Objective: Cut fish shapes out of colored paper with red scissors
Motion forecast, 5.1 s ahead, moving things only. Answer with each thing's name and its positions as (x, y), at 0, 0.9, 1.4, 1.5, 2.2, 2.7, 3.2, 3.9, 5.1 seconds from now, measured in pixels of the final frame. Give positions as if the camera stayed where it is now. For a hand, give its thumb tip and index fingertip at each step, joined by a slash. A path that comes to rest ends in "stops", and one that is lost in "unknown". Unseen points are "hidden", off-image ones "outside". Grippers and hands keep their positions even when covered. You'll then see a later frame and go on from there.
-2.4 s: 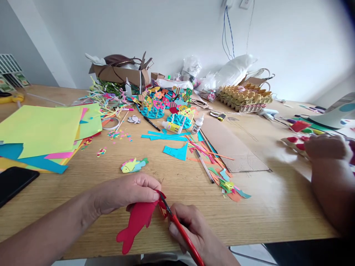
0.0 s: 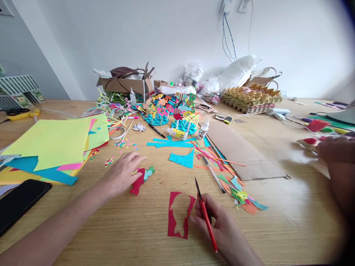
red-handled scissors: (205, 213) (193, 216) (257, 197) (254, 192) (182, 155) (176, 158) (178, 154) (168, 164) (188, 183)
red paper offcut: (181, 215) (192, 205) (246, 197) (244, 198) (245, 188) stops
blue paper with fish outline: (183, 159) (183, 159) (183, 159) (183, 159) (176, 158) (180, 155) (175, 154) (162, 163) (158, 207)
long blue paper strip: (168, 145) (168, 145) (168, 145) (168, 145) (168, 145) (168, 145) (168, 145) (168, 145) (147, 144)
left hand: (141, 171)/(147, 163) (182, 212)/(184, 220) (183, 193)/(192, 195) (179, 190)/(187, 196) (172, 190)/(180, 197) (183, 195)/(180, 202) (163, 169)/(163, 158) (163, 163)/(165, 154) (141, 160)/(144, 150)
right hand: (190, 215)/(198, 216) (190, 226)/(191, 221) (248, 193)/(250, 197) (250, 192)/(250, 195) (187, 163)/(183, 153) (182, 158)/(178, 156) (179, 154)/(174, 153) (170, 163)/(165, 164) (167, 153)/(166, 148)

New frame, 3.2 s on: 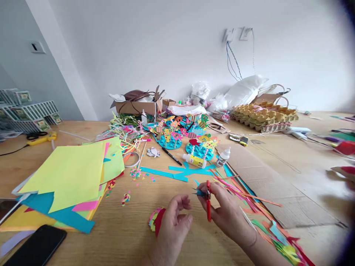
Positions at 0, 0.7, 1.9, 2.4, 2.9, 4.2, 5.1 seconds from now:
red-handled scissors: (207, 198) (200, 215) (221, 234) (221, 234) (221, 234) (221, 234) (225, 217)
blue paper with fish outline: (200, 191) (186, 203) (181, 260) (181, 260) (181, 260) (181, 260) outside
long blue paper strip: (164, 174) (164, 174) (164, 175) hidden hidden (183, 177) (183, 177)
left hand: (190, 215)/(188, 198) (193, 211)/(192, 197) (159, 195)/(161, 182) (157, 194)/(156, 183) (158, 194)/(158, 181) (151, 187)/(157, 182) outside
right hand: (206, 195)/(202, 195) (199, 211)/(195, 212) (186, 185)/(184, 178) unknown

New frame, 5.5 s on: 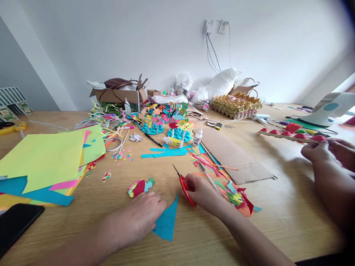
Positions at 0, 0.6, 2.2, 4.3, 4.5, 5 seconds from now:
red-handled scissors: (185, 185) (180, 190) (184, 196) (179, 230) stops
blue paper with fish outline: (166, 222) (167, 213) (128, 193) hidden (137, 200) (138, 201)
left hand: (153, 221)/(160, 219) (159, 218)/(165, 207) (151, 189)/(151, 202) unknown
right hand: (185, 192)/(187, 190) (176, 199)/(180, 192) (167, 194)/(171, 196) (168, 217)/(167, 239) stops

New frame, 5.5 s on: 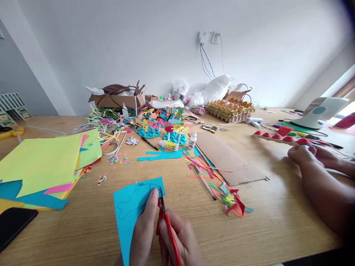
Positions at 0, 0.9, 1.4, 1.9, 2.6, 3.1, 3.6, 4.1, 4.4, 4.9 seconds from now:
red-handled scissors: (169, 228) (173, 229) (175, 231) (176, 232) (176, 234) (177, 234) stops
blue paper with fish outline: (133, 204) (136, 204) (135, 202) (136, 199) (135, 198) (136, 196) (137, 195) (138, 195) (140, 195) (141, 196)
left hand: (153, 197)/(149, 191) (157, 204)/(155, 195) (155, 195)/(157, 192) (156, 197)/(158, 204) (159, 197)/(159, 204) (160, 199)/(162, 210) (160, 200)/(161, 209) (162, 203)/(160, 214) (165, 205)/(166, 215) (168, 209)/(172, 216)
right hand: (158, 214)/(162, 240) (164, 217)/(165, 241) (167, 219)/(168, 244) (167, 222)/(170, 247) (167, 226)/(174, 251) (169, 228)/(177, 250) (169, 230)/(176, 253) (168, 231)/(179, 253) stops

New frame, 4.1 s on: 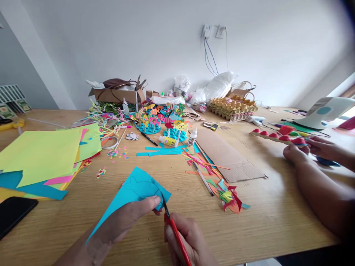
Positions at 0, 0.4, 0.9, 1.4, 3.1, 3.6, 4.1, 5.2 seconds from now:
red-handled scissors: (174, 228) (174, 228) (174, 228) (174, 228) (175, 229) (176, 229) (178, 230) (185, 235)
blue paper with fish outline: (136, 188) (137, 187) (138, 187) (139, 187) (144, 188) (144, 188) (145, 187) (151, 194)
left hand: (159, 196)/(157, 207) (162, 198)/(162, 207) (165, 201)/(168, 208) (158, 194)/(158, 200) (167, 197)/(177, 211) unknown
right hand: (164, 223)/(175, 244) (163, 225)/(175, 244) (165, 223)/(176, 244) (165, 222)/(176, 243) (166, 226)/(178, 246) (166, 226)/(178, 245) (168, 224)/(179, 245) (173, 220)/(162, 242)

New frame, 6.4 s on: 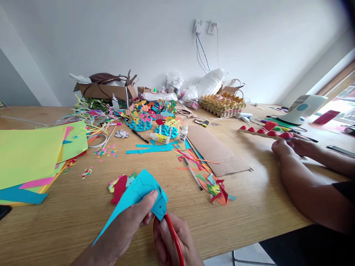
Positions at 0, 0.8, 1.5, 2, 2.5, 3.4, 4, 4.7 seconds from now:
red-handled scissors: (172, 231) (169, 228) (168, 228) (168, 227) (169, 228) (176, 232) (182, 186) (185, 187)
blue paper with fish outline: (137, 192) (138, 188) (138, 189) (139, 189) (141, 188) (138, 182) (156, 192) (154, 186)
left hand: (159, 193)/(146, 214) (156, 195)/(143, 213) (154, 199)/(140, 215) (156, 197)/(143, 214) (156, 199)/(145, 214) (152, 192)/(145, 208) (150, 198)/(146, 206) (147, 194)/(144, 200)
right hand: (160, 216)/(155, 243) (159, 222)/(160, 247) (159, 223)/(163, 248) (160, 224)/(164, 245) (161, 223)/(165, 247) (170, 230)/(177, 254) (163, 192)/(172, 189) (172, 184)/(175, 190)

